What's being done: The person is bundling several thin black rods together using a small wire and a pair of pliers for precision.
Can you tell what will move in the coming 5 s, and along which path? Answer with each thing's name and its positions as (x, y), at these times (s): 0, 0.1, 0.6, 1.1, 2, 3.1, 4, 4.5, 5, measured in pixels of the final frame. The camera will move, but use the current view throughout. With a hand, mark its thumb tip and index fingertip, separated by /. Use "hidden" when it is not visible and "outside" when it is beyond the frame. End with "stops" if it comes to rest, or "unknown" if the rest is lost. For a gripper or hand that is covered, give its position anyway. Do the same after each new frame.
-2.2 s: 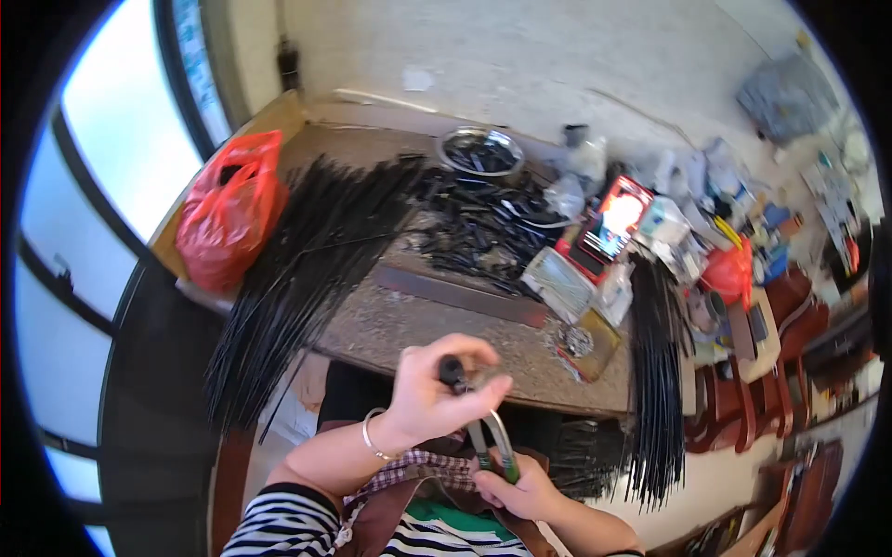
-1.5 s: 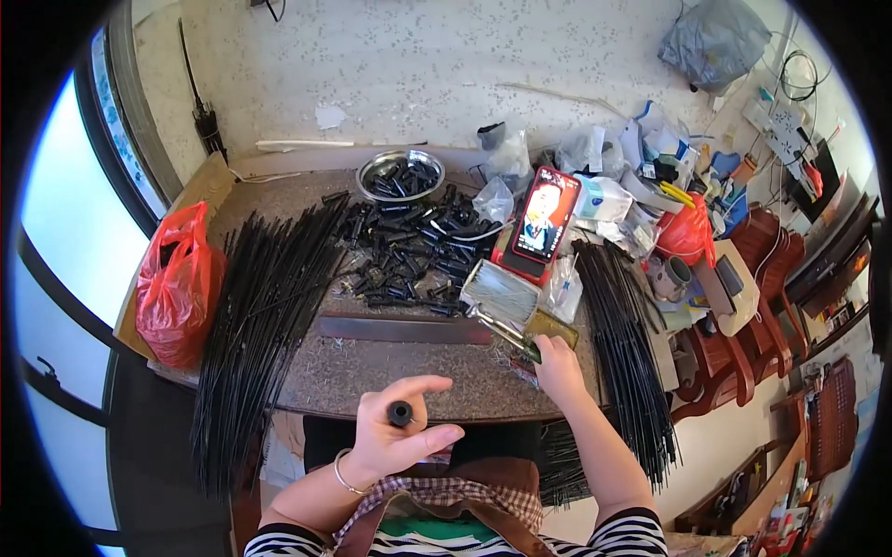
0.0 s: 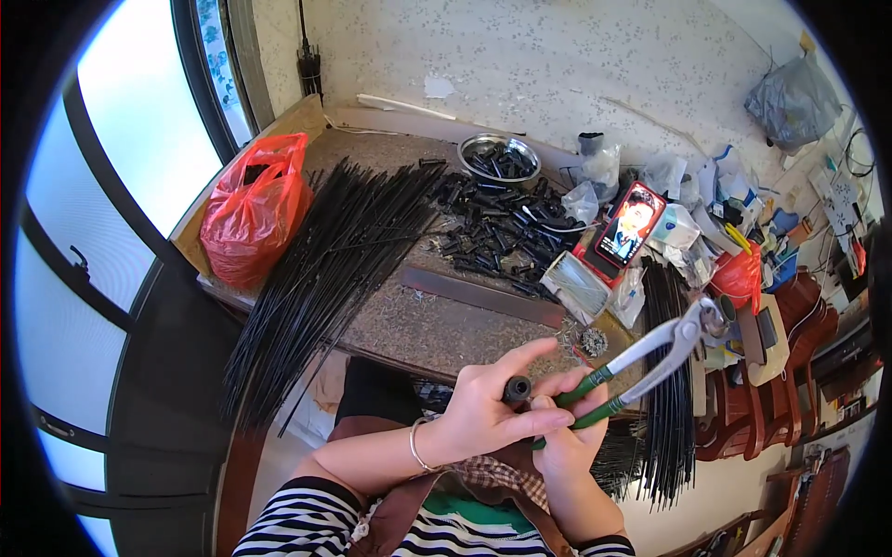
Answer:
green-handled pliers: (645, 365) (652, 390) (637, 340) (516, 423) (508, 417) (540, 343) (539, 361) stops
black rod bundle with cap: (517, 391) (520, 384) (488, 382) (460, 358) (437, 358) (419, 353) (721, 311) (677, 315) hidden
left hand: (570, 431)/(562, 356) (569, 421)/(552, 343) (541, 421)/(548, 344) (522, 398)/(518, 360) (507, 406)/(491, 368) (464, 385)/(479, 339) (486, 212)/(481, 199) (486, 199)/(479, 198) (458, 184)/(459, 180)
right hand: (551, 415)/(575, 399) (551, 409)/(578, 399) (561, 403)/(579, 385) (539, 488)/(513, 446) (510, 452)/(512, 405) (546, 388)/(570, 371) (714, 403)/(737, 373) (675, 342)/(682, 333) (505, 239)/(497, 204)

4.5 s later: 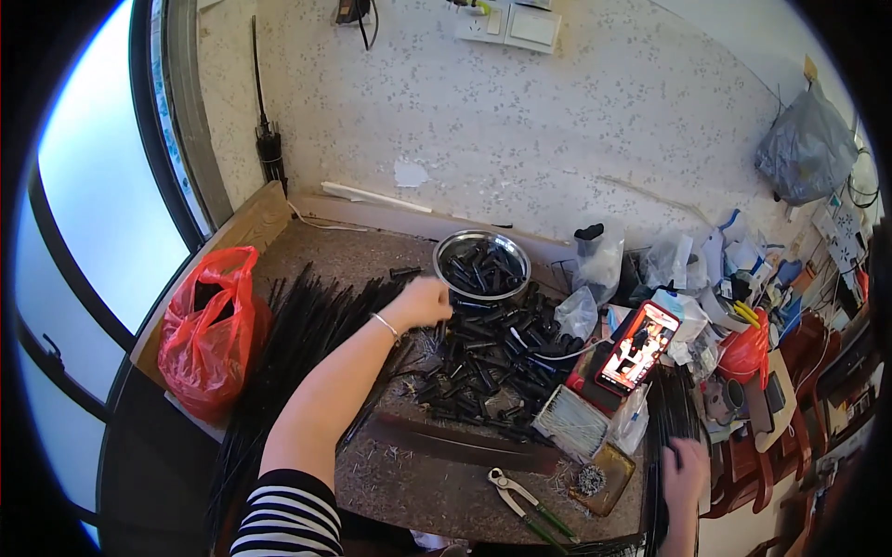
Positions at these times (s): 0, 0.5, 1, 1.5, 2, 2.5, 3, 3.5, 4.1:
handful of black plastic parts: hidden (447, 315) (456, 328) (469, 267) hidden hidden hidden hidden hidden
left hand: (459, 325)/(451, 323) (426, 302)/(429, 296) (446, 350)/(437, 330) (467, 286)/(452, 276) (434, 329)/(429, 324) (405, 296)/(398, 288) (456, 345)/(454, 333) (473, 288)/(467, 283) (501, 316)/(499, 315)
right hand: (675, 469)/(683, 457) (483, 366)/(473, 323) (486, 361)/(489, 331) (497, 277)/(515, 261) (490, 344)/(503, 331) (472, 316)/(478, 316) (485, 378)/(481, 361) (528, 292)/(534, 286) (534, 279)/(543, 270)

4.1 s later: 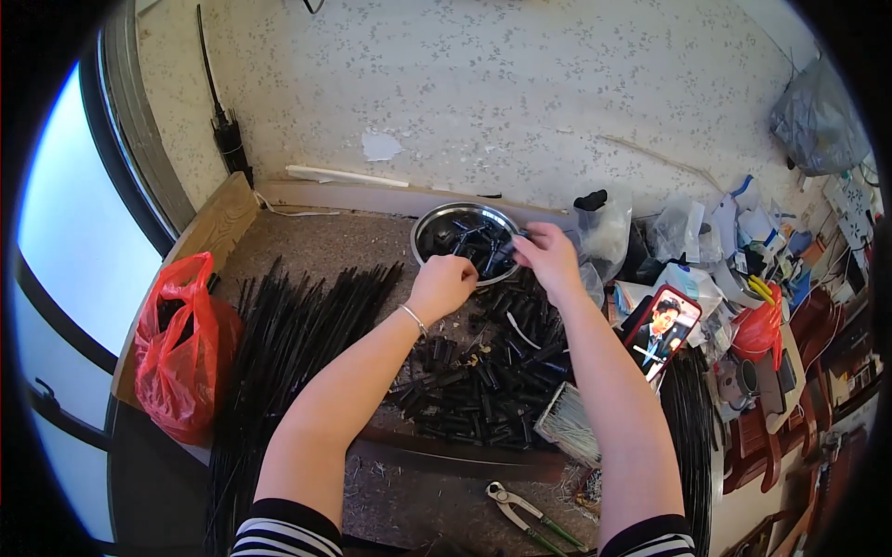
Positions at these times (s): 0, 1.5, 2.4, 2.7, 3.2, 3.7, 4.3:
small clear plastic bag: (591, 285) (544, 266) (578, 297) (570, 287) (567, 314) stops
left hand: (489, 298)/(488, 296) (521, 316)/(516, 315) (524, 311)/(508, 279) (504, 280)/(490, 271) (521, 289)/(501, 291) (448, 359)/(451, 351) (277, 472)/(251, 445)
right hand: (526, 253)/(535, 241) (578, 304)/(579, 301) (577, 350)/(582, 342) (561, 355)/(564, 339) (526, 245)/(523, 234) (504, 394)/(505, 368) (510, 548)/(494, 529)

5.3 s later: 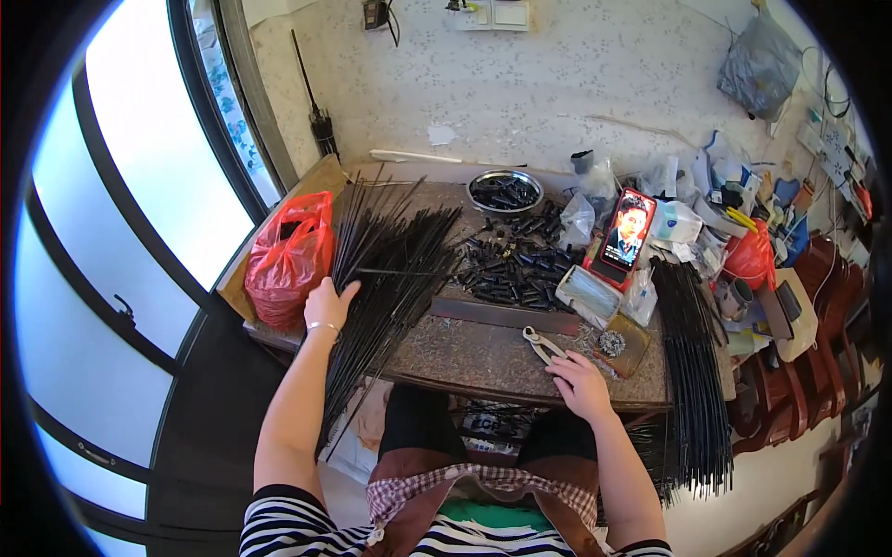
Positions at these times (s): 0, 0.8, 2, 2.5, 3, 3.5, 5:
bunch of thin black rods: (344, 278) (474, 216) (516, 249) (513, 256) (544, 273) (523, 348) (505, 348)
left hand: (365, 299)/(338, 306) (520, 260)/(507, 250) (514, 269)/(524, 284) (365, 318)/(356, 317) (561, 302)/(571, 299) (527, 426)/(534, 413) (527, 425)/(547, 408)
right hand: (568, 394)/(560, 385) (517, 386)/(536, 346) (545, 379)/(536, 382) (545, 387)/(532, 386) (536, 416)/(532, 410) (563, 288)/(531, 308) (528, 412)/(516, 397)

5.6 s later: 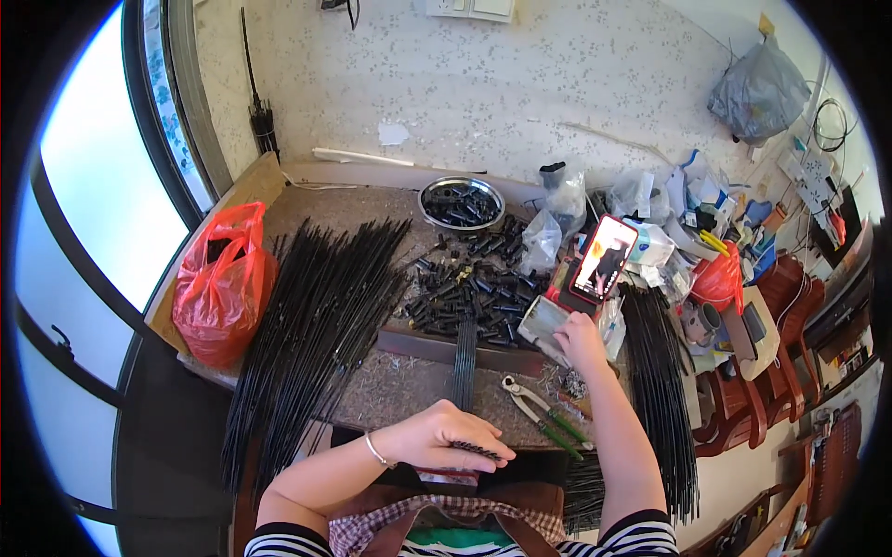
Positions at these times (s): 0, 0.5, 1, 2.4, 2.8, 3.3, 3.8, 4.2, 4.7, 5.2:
bunch of thin black rods: (461, 383) (461, 377) (460, 384) (466, 389) (454, 412) (455, 417) (454, 419) (456, 420) (460, 419) (462, 414)
short thin metal wire: hidden (535, 375) (538, 413) hidden hidden hidden hidden hidden hidden hidden
left hand: (497, 481)/(516, 469) (509, 426)/(517, 414) (517, 430)/(525, 420) (491, 459)/(495, 404) (459, 477)/(476, 434) (454, 477)/(474, 440) (451, 481)/(475, 441) (453, 476)/(477, 439) stops
right hand: (567, 352)/(569, 345) (560, 388)/(552, 378) (580, 437)/(575, 427) (520, 492)/(498, 487) (565, 340)/(568, 336) (512, 372)/(507, 366) (508, 371)/(501, 367) (518, 366)/(518, 359) (514, 372)/(506, 366) (570, 355)/(574, 349)

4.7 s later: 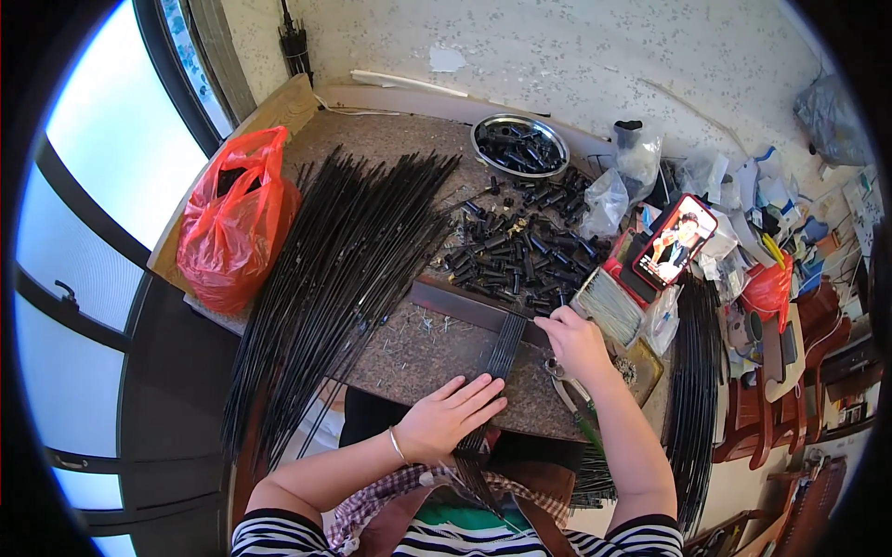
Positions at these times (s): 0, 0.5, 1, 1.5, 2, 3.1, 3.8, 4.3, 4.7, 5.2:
bunch of thin black rods: (491, 387) (493, 382) (489, 391) (488, 393) (492, 395) (583, 524) (630, 377) (516, 428) (504, 459) (502, 457)
left hand: (479, 450)/(511, 413) (476, 448)/(508, 415) (464, 470)/(507, 422) (464, 474)/(506, 425) (469, 460)/(509, 425) (522, 472)/(544, 447) (540, 453)/(570, 449) (552, 426)/(554, 418) (545, 304)/(547, 287) (480, 276)/(484, 264)
right hand: (557, 344)/(550, 336) (619, 334)/(623, 328) (564, 344)/(557, 338) (563, 345)/(557, 340) (581, 341)/(575, 334) unknown

